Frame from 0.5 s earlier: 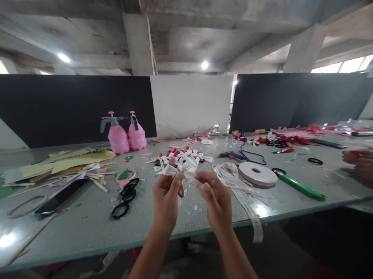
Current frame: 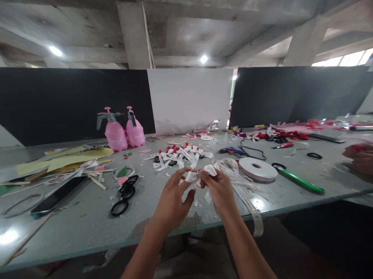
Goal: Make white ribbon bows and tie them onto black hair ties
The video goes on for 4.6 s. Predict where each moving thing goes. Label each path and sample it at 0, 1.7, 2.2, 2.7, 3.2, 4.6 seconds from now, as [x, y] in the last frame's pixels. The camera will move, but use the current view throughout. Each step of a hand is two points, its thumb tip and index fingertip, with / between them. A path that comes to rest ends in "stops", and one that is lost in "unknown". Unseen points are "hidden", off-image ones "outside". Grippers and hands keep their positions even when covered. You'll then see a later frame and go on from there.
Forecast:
white ribbon bow: [199, 174] [181, 157] [180, 158] [178, 160] stops
blue hot glue gun: [232, 151] [227, 149] [214, 133] [196, 145] stops
left hand: [192, 188]/[200, 172] [185, 153]/[182, 151] [181, 154]/[179, 154] [179, 155]/[177, 156] stops
right hand: [200, 170]/[199, 172] [226, 150]/[232, 148] [213, 140]/[217, 136] [197, 151]/[200, 149] stops

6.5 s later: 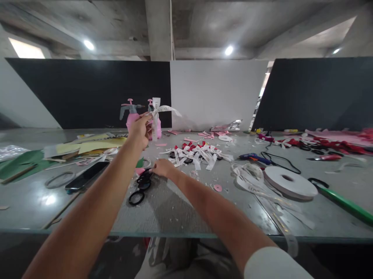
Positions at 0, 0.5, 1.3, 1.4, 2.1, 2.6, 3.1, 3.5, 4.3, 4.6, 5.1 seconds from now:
white ribbon bow: [156, 112] [168, 131] [191, 155] [192, 155] [197, 153] [198, 154] [198, 156] [196, 150] [198, 153] [198, 155] [204, 138]
black hair tie: [146, 173] [180, 159] [201, 158] [201, 157] [199, 157] [199, 158] [200, 162] [194, 157] [201, 159] [200, 162] [209, 145]
left hand: [152, 114]/[151, 113] [166, 134]/[163, 134] [194, 151]/[191, 151] unknown
right hand: [151, 170]/[155, 168] [182, 155]/[181, 155] [199, 154]/[199, 153] [200, 154]/[200, 154] [201, 154]/[201, 152] [201, 156]/[201, 156] [202, 157]/[203, 159] [200, 153]/[201, 150] [201, 153]/[200, 154] [196, 157]/[197, 158] [207, 140]/[208, 140]

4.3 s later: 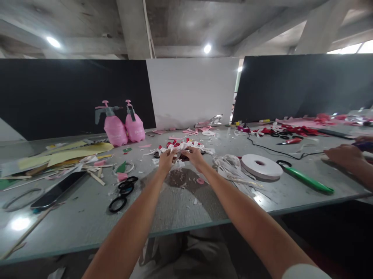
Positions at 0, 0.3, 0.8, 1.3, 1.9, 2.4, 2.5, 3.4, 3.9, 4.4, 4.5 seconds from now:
white ribbon bow: [179, 151] [179, 153] [185, 137] [193, 144] hidden hidden hidden hidden hidden hidden hidden
black hair tie: [182, 157] [182, 160] [190, 143] hidden hidden hidden hidden hidden hidden hidden hidden
white printed ribbon strip: hidden hidden hidden hidden [232, 151] [224, 117] [223, 109] [186, 126] [181, 154] stops
left hand: [176, 149]/[176, 152] [178, 154]/[177, 153] [156, 146]/[156, 147] [159, 143]/[160, 149] [178, 147]/[178, 159] [207, 162]/[203, 148] [211, 173]/[209, 158] [183, 126]/[187, 132] [181, 152]/[179, 158] [178, 152]/[178, 151] [181, 154]/[180, 153]
right hand: [181, 151]/[181, 152] [178, 155]/[179, 157] [187, 138]/[189, 138] [200, 140]/[201, 140] [229, 139]/[227, 140] [231, 97]/[227, 94] [230, 88]/[225, 84] [193, 124]/[189, 123] [184, 148]/[184, 154] [181, 151]/[185, 156] [181, 151]/[184, 156]

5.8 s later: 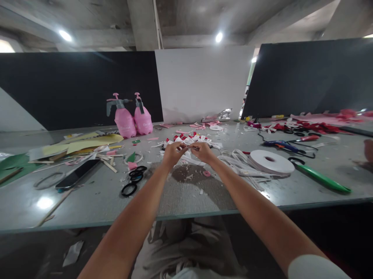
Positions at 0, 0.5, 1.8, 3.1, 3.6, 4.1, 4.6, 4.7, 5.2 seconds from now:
left hand: [188, 149]/[187, 147] [188, 148]/[187, 149] [186, 144]/[184, 146] [188, 147]/[186, 147] [188, 148]/[187, 147] [186, 150]/[186, 150] [178, 141]/[178, 143] [184, 144]/[183, 146] [185, 149]/[185, 149]

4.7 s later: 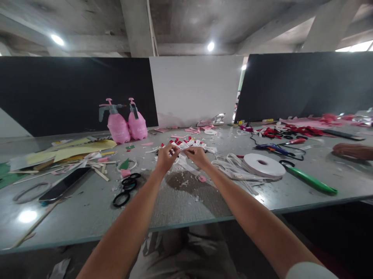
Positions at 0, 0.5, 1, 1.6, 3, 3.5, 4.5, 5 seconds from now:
white printed ribbon strip: [181, 155] [182, 157] [181, 157] [180, 153] [187, 153] [183, 153] [198, 144] [200, 145]
left hand: [179, 149]/[177, 150] [180, 153]/[180, 154] [179, 153]/[180, 153] [177, 147]/[177, 148] [186, 149]/[183, 154] [184, 148]/[183, 151] [184, 152]/[181, 151] [184, 156]/[186, 155]
right hand: [184, 151]/[183, 154] [181, 152]/[183, 157] [182, 151]/[186, 158] [184, 149]/[183, 152] [188, 143]/[191, 155] [183, 147]/[186, 155] [211, 132]/[211, 136] [215, 132]/[216, 136]

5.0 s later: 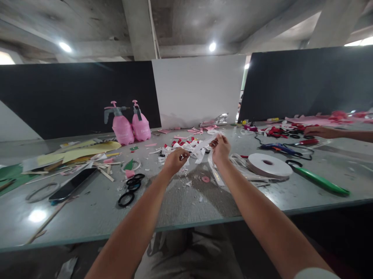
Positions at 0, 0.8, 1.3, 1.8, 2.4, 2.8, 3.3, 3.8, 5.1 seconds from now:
white printed ribbon strip: [203, 146] [188, 152] [187, 152] [186, 154] [186, 155] [182, 153] [184, 152] [185, 150] [186, 150]
left hand: [187, 157]/[189, 156] [186, 154]/[186, 154] [182, 152]/[184, 150] [184, 154]/[184, 153] [184, 155]/[184, 155] [171, 147]/[172, 149] [182, 150]/[180, 153] [182, 149]/[179, 151] [187, 153]/[184, 154]
right hand: [219, 133]/[219, 137] [191, 146]/[191, 151] [187, 151]/[193, 157] [185, 154]/[193, 160] [185, 154]/[193, 160] [186, 153]/[193, 158] [186, 155]/[189, 157] [189, 147]/[186, 155] [186, 150]/[187, 154]

